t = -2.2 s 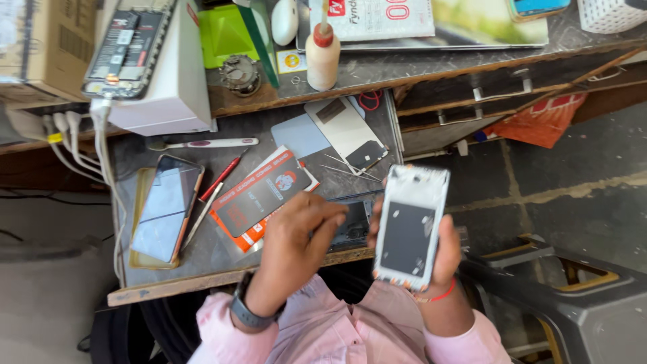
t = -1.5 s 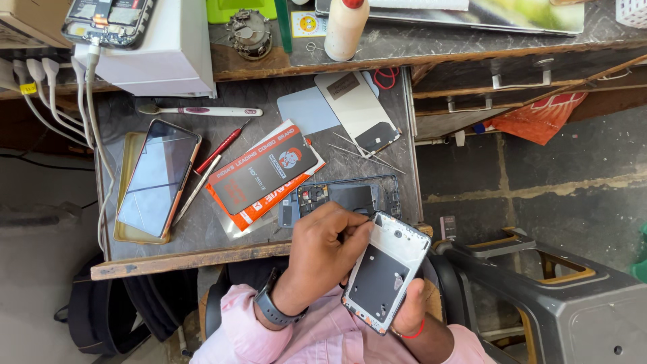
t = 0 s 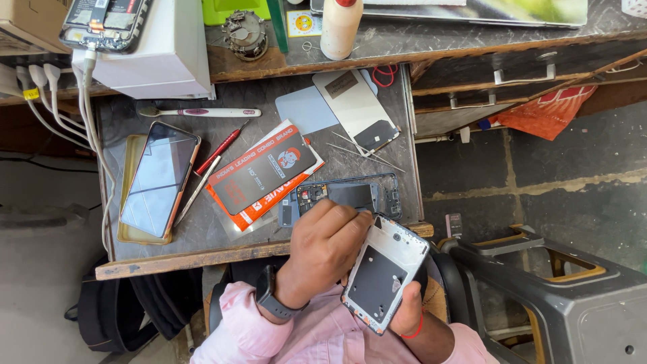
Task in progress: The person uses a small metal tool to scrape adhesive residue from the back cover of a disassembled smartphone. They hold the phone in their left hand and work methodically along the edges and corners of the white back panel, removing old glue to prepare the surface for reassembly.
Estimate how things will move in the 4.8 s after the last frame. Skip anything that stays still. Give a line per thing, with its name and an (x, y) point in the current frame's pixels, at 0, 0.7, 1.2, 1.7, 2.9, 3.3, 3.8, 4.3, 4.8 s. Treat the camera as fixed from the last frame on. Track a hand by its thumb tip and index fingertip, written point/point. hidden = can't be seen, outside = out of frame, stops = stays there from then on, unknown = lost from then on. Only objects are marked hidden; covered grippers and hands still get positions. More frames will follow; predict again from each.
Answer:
white phone panel with black patch: (385, 274) (385, 271) (391, 281) (390, 279) (395, 241) (392, 238) (407, 275) (449, 263) (427, 272)
small metal scraping blade: (371, 216) (379, 236) (395, 231) (397, 230) hidden hidden hidden (361, 243) (380, 248)
left hand: (365, 225)/(372, 214) (370, 239)/(377, 228) (388, 233)/(380, 233) (391, 229)/(384, 230) (423, 260)/(414, 259) (424, 273)/(424, 267) (395, 272)/(398, 261) (363, 262)/(370, 251) (370, 255)/(371, 250)
right hand: (421, 290)/(363, 250) (426, 275)/(374, 234) (412, 315)/(376, 244) (411, 310)/(368, 247) (366, 309)/(353, 263) (378, 298)/(346, 270) (444, 296)/(395, 239) (488, 292)/(449, 218) (469, 296)/(416, 230)

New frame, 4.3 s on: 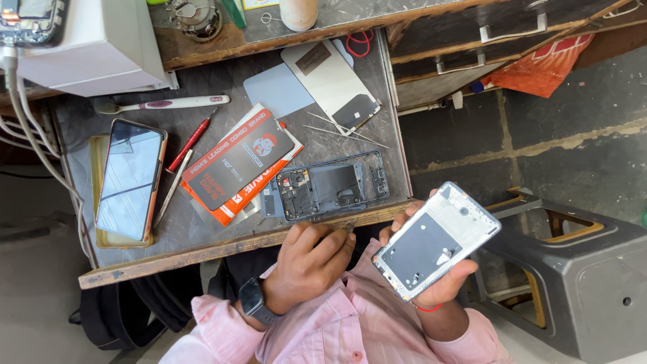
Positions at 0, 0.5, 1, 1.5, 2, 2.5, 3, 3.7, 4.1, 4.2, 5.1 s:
white phone panel with black patch: (437, 241) (415, 253) (399, 262) (396, 264) (394, 264) (395, 265) (399, 265) (396, 233) (394, 230) (396, 231) (389, 269)
small metal scraping blade: (344, 229) (362, 234) (386, 213) (386, 218) (386, 218) (386, 219) hidden hidden hidden hidden (370, 214)
left hand: (347, 248)/(353, 237) (352, 242)/(352, 237) (378, 221)/(377, 214) (381, 222)/(376, 220) (382, 223)/(376, 224) (383, 225)/(378, 228) (391, 239)/(389, 235) (414, 261)/(415, 247) (419, 272)/(429, 253) (418, 280)/(430, 254) (366, 221)/(365, 212)
right hand: (478, 269)/(436, 193) (458, 275)/(403, 208) (435, 290)/(382, 225) (429, 293)/(377, 229) (420, 298)/(378, 228) (421, 297)/(374, 234) (416, 294)/(372, 237) (400, 285)/(365, 245) (399, 287)/(362, 243) (399, 286)/(361, 241) (437, 278)/(366, 242)

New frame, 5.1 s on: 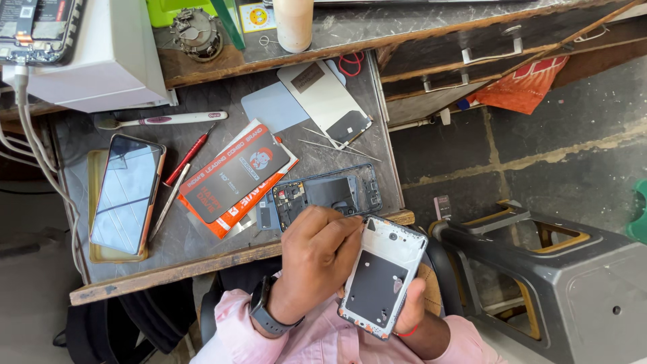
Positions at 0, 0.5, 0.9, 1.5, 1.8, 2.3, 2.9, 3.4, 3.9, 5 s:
white phone panel with black patch: (383, 276) (381, 277) (382, 278) (382, 278) (380, 279) (374, 280) (375, 283) (371, 285) (399, 291) (373, 271)
small metal scraping blade: (363, 220) (364, 222) (364, 220) hidden hidden hidden hidden hidden hidden (345, 220)
left hand: (360, 228)/(358, 219) (359, 229)/(360, 221) (358, 231)/(360, 218) (355, 234)/(361, 217) (358, 236)/(364, 220) (361, 243)/(369, 224) (378, 254)/(387, 232) (373, 250)/(385, 229) (401, 260)/(416, 245) (340, 225)/(338, 221)
right hand: (430, 283)/(360, 250) (423, 288)/(363, 243) (424, 289)/(359, 251) (430, 284)/(357, 263) (426, 282)/(354, 262) (412, 278)/(352, 249) (404, 281)/(353, 250) (403, 280)/(349, 250) (444, 288)/(376, 263) (419, 271)/(348, 253)

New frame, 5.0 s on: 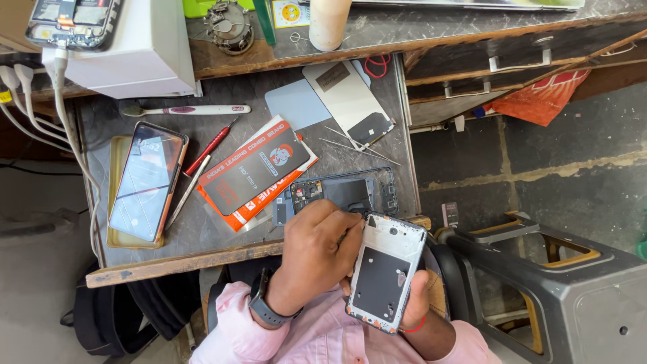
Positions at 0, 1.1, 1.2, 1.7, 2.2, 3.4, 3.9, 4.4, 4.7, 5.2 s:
left hand: (359, 224)/(358, 219) (360, 224)/(363, 219) (360, 224)/(364, 218) (361, 229)/(363, 223) (364, 235)/(369, 222) (364, 235)/(373, 221) (369, 239)/(378, 225) (384, 241)/(393, 227) (377, 241)/(387, 225) (385, 251)/(399, 241)
right hand: (433, 274)/(362, 252) (432, 278)/(359, 249) (433, 277)/(361, 244) (436, 276)/(362, 250) (434, 277)/(361, 256) (434, 277)/(358, 258) (434, 278)/(358, 264) (424, 278)/(359, 254) (426, 280)/(359, 259) (418, 276)/(360, 252)

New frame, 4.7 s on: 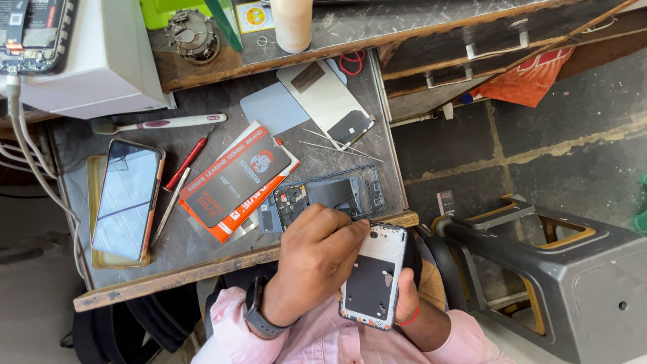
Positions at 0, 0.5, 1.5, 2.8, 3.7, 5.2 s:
white phone panel with black patch: (373, 276) (371, 277) (383, 269) (382, 270) (383, 280) (395, 274)
small metal scraping blade: hidden hidden (344, 235) (365, 234) (371, 225) hidden
left hand: (361, 240)/(369, 224) (369, 251)/(381, 240) (339, 239)/(333, 237) (356, 241)/(356, 230) (382, 243)/(383, 231) (389, 255)/(381, 253)
right hand: (416, 274)/(349, 257) (408, 271)/(350, 250) (428, 260)/(351, 251) (427, 265)/(360, 240) (418, 280)/(366, 239) (408, 300)/(358, 263)

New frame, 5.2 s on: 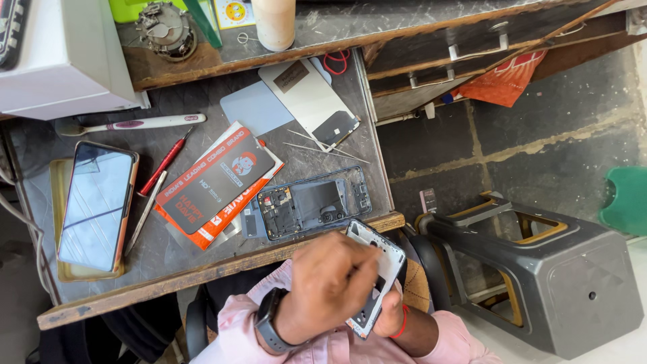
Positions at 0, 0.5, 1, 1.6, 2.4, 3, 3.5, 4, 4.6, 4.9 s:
white phone panel with black patch: (381, 274) (373, 252) (383, 272) (380, 261) (378, 275) (381, 273) (378, 273) (379, 272) (382, 274) (375, 281)
left hand: (375, 258)/(368, 257) (382, 271)/(373, 269) (367, 268)/(367, 262) (378, 275)/(375, 272) (347, 226)/(341, 229) (341, 228)/(340, 222) (347, 229)/(345, 226) (351, 231)/(347, 235) (343, 230)/(344, 203) (358, 235)/(354, 220)
right hand: (396, 300)/(345, 265) (387, 303)/(342, 267) (390, 311)/(341, 270) (387, 305)/(343, 254) (407, 298)/(352, 244) (426, 275)/(352, 246) (417, 290)/(357, 243) (409, 293)/(354, 241) (429, 282)/(355, 249) (420, 291)/(349, 255)

